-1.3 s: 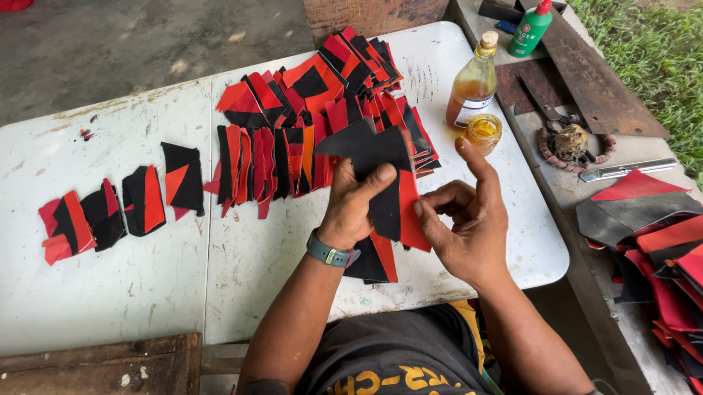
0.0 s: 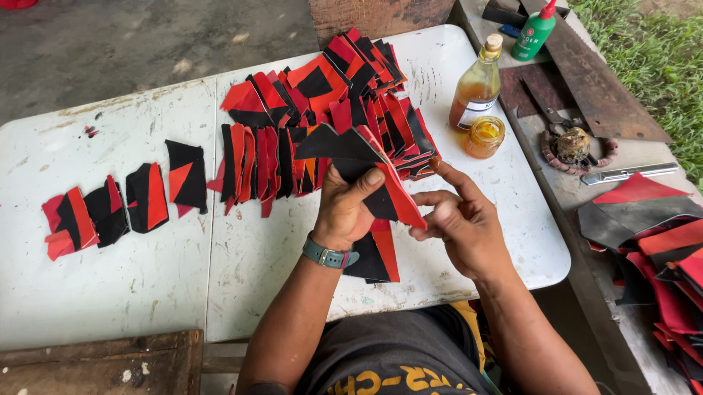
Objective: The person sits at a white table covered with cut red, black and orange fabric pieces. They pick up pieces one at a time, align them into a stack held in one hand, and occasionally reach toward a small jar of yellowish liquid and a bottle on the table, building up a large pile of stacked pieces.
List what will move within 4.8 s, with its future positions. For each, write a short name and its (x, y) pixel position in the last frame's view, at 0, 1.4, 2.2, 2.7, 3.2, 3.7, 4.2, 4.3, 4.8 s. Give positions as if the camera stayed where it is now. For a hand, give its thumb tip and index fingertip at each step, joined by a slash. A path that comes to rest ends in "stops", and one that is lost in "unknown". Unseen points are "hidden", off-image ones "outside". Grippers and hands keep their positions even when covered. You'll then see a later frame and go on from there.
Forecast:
stack of black and orange fabric pieces with a pointed black tip: (368, 176) (367, 182) (371, 185) (364, 171) (382, 170) (383, 166) (381, 171) (386, 176) (374, 177)
left hand: (376, 172)/(369, 150) (382, 177)/(373, 166) (385, 189)/(387, 173) (375, 181)/(378, 169) (389, 181)/(398, 172) (393, 174)/(400, 157) (393, 182)/(398, 171) (396, 183)/(401, 172) (387, 187)/(391, 171)
right hand: (437, 205)/(432, 164) (417, 213)/(435, 164) (428, 203)/(407, 167) (498, 149)/(496, 125) (489, 162)/(487, 144) (444, 243)/(438, 180) (425, 242)/(415, 190) (427, 248)/(420, 200) (471, 165)/(479, 138)

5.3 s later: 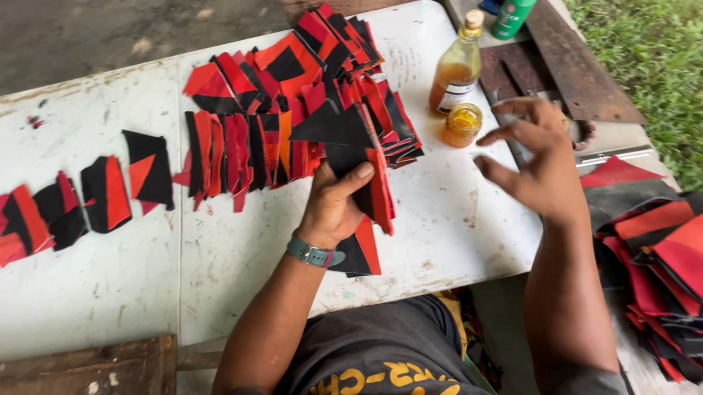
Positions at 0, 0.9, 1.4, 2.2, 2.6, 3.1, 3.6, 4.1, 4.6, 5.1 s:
stack of black and orange fabric pieces with a pointed black tip: (355, 161) (352, 156) (353, 162) (358, 170) (341, 160) (348, 168) (331, 160) (347, 185) (307, 217) (300, 231)
left hand: (367, 168)/(369, 142) (361, 155)/(368, 136) (368, 162)/(375, 143) (376, 165)/(381, 144) (368, 154)/(371, 130) (375, 171)/(379, 150) (360, 159)/(366, 138) (369, 189)/(379, 174) (316, 216)/(319, 200) (315, 234)/(286, 207)
right hand: (469, 170)/(470, 145) (420, 274)/(405, 224) (414, 249)/(402, 199) (420, 269)/(402, 215) (414, 292)/(398, 246) (406, 196)/(399, 151) (419, 276)/(395, 235) (410, 186)/(401, 141) (468, 210)/(458, 168) (449, 209)/(447, 171)

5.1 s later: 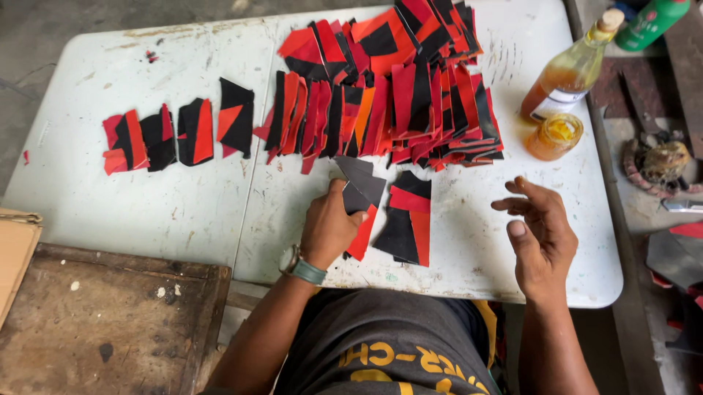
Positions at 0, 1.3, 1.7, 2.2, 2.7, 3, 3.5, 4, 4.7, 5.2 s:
stack of black, crimson and orange fabric pieces with a squared black end: (301, 49) (303, 46) outside (471, 168) (515, 186) (501, 234) (477, 188) (508, 183) (504, 217) (479, 198)
left hand: (364, 214)/(344, 181) (328, 68)/(311, 67) (281, 14)/(275, 14) (439, 159)/(448, 142) (493, 192)/(500, 180) (512, 255)/(515, 253) (475, 165)/(493, 152) (497, 196)/(494, 182) (519, 231)/(514, 228) (481, 181)/(495, 165)
right hand: (513, 221)/(521, 182) (520, 215)/(547, 170) (517, 215)/(549, 173) (483, 174)/(564, 106) (574, 171)/(656, 120) (530, 167)/(545, 138) (545, 175)/(562, 138) (570, 187)/(617, 155) (617, 211)/(670, 187) (582, 247)/(581, 181)

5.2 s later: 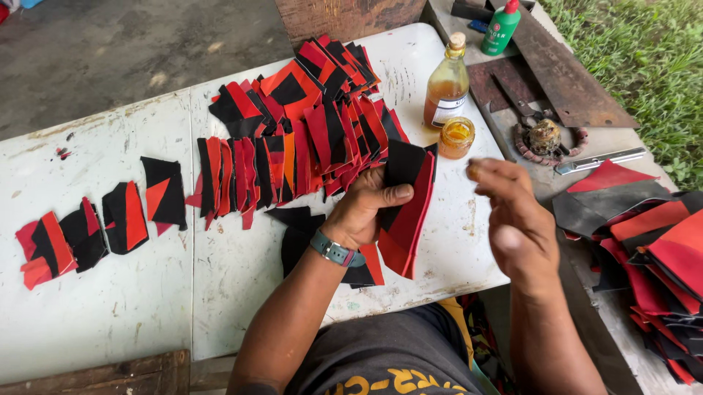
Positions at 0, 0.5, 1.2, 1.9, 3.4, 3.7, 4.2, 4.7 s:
stack of black, crimson and orange fabric pieces with a squared black end: (405, 206) (399, 174) (396, 184) (395, 188) (376, 222) (379, 226) (384, 197) (371, 195)
left hand: (410, 189)/(418, 171) (388, 158)/(385, 145) (384, 167)/(386, 155) (385, 170)/(387, 160) (375, 192)/(385, 172) (376, 199)/(387, 181) (372, 178)/(375, 159) (369, 195)/(375, 174)
right hand: (499, 225)/(483, 169) (422, 233)/(481, 182) (427, 198)/(464, 146) (423, 210)/(457, 157) (414, 264)/(401, 215) (414, 216)/(411, 162) (403, 222)/(434, 156) (465, 150)/(466, 124)

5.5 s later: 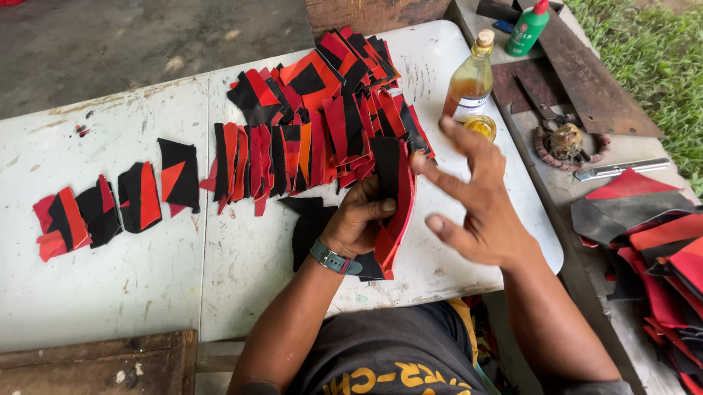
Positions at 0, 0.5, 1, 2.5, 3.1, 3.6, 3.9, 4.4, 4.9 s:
stack of black, crimson and orange fabric pieces with a squared black end: (394, 203) (383, 187) (377, 184) (381, 181) (386, 176) (386, 175) (382, 177) (388, 193) (387, 187)
left hand: (394, 202)/(405, 182) (380, 191)/(388, 169) (373, 187)/(377, 169) (380, 183)/(385, 163) (378, 184)/(384, 161) (386, 190)/(388, 157) (384, 190)/(387, 166) (387, 209)/(394, 183) (389, 206)/(393, 178)
right hand: (436, 218)/(425, 158) (441, 201)/(449, 163) (465, 160)/(473, 135) (437, 227)/(432, 185) (480, 149)/(486, 127) (447, 297)/(420, 234) (428, 279)/(410, 220) (430, 265)/(419, 210) (430, 306)/(403, 248)

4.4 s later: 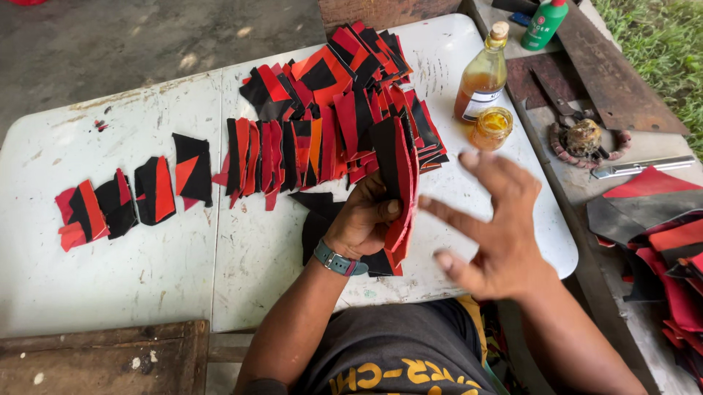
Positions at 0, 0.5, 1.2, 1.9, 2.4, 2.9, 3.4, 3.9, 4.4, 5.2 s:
stack of black, crimson and orange fabric pieces with a squared black end: (398, 189) (397, 183) (393, 179) (390, 186) (380, 180) (385, 186) (389, 175) (397, 179) (400, 190) (398, 190)
left hand: (396, 205)/(404, 178) (398, 202)/(403, 174) (393, 199)/(397, 162) (388, 208)/(397, 175) (382, 199)/(387, 165) (383, 198)/(390, 169) (388, 187)/(394, 156) (395, 192)/(400, 167) (397, 204)/(406, 179) (391, 207)/(403, 178)
right hand: (439, 261)/(429, 206) (438, 303)/(413, 244) (431, 290)/(418, 240) (432, 272)/(415, 214) (470, 202)/(481, 170) (481, 157)/(492, 130) (496, 177)/(502, 150) (433, 271)/(425, 218) (432, 228)/(430, 175) (431, 221)/(430, 167)

